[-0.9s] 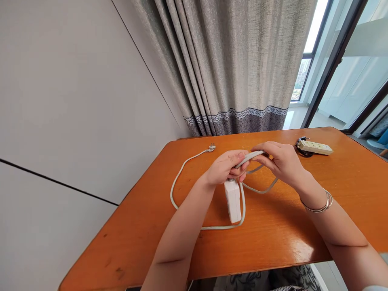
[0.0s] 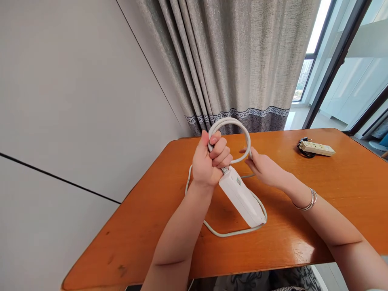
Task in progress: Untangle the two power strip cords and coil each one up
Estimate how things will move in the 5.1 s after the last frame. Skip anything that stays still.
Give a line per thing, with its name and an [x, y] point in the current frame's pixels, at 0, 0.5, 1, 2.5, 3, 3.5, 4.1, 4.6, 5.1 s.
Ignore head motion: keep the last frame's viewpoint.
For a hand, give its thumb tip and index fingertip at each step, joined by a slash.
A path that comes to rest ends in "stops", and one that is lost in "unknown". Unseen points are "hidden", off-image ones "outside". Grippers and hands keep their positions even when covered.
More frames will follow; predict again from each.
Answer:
white power strip with white cord: [242, 196] [234, 175] [233, 175] [235, 206] [234, 196] [230, 198] [245, 190] [234, 174] [237, 176]
left hand: [203, 124]/[210, 145] [166, 126]/[184, 138] [179, 129]/[203, 141] [247, 147]/[253, 165] [258, 147]/[250, 159] [258, 148]/[250, 164] [214, 123]/[221, 148] [185, 122]/[203, 141] [213, 139]/[225, 151]
right hand: [247, 159]/[241, 153] [244, 164]/[236, 151] [245, 167]/[233, 153] [254, 153]/[246, 148] [256, 148]/[253, 149] [261, 149]/[256, 150] [245, 157]/[239, 148] [245, 171]/[242, 153] [237, 187]/[229, 175]

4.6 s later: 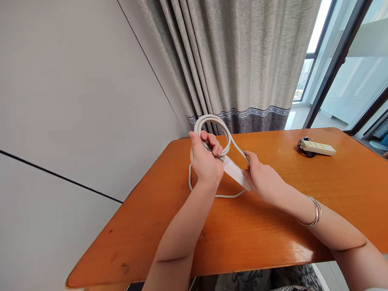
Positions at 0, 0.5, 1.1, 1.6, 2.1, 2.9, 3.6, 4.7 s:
white power strip with white cord: [236, 173] [239, 175] [245, 186] [243, 191] [245, 193] [249, 190] [236, 175] [246, 191]
left hand: [187, 121]/[205, 140] [215, 138]/[227, 150] [252, 145]/[251, 161] [252, 140]/[249, 161] [259, 149]/[250, 166] [225, 125]/[233, 155] [188, 122]/[209, 143] unknown
right hand: [246, 170]/[243, 152] [239, 185]/[230, 174] [257, 169]/[254, 156] [260, 150]/[250, 139] [262, 156]/[251, 153] [265, 142]/[247, 136] [247, 178]/[237, 159] [258, 169]/[248, 160]

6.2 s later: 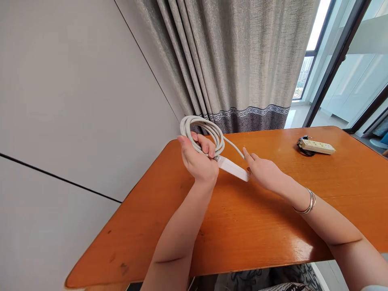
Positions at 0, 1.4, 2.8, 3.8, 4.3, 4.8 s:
white power strip with white cord: [233, 169] [254, 189] [267, 211] [248, 211] [254, 181] [257, 180]
left hand: [170, 128]/[197, 142] [260, 163]/[260, 170] [247, 166]/[248, 176] [230, 168]/[230, 172] [243, 174]/[244, 180] [249, 177]/[250, 182]
right hand: [253, 168]/[243, 151] [258, 156]/[261, 143] [249, 160]/[255, 168] [246, 193]/[235, 193] [250, 195]/[244, 176] [256, 177]/[255, 175]

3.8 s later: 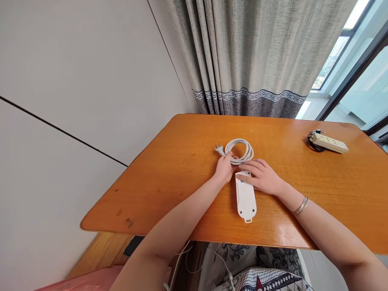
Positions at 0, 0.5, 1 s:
white power strip with white cord: [246, 195] [256, 168] [259, 167]
left hand: [233, 151]/[232, 155] [245, 159]/[246, 165] [252, 163]/[252, 168]
right hand: [246, 177]/[235, 176] [250, 181]/[247, 161] [259, 164]/[258, 162]

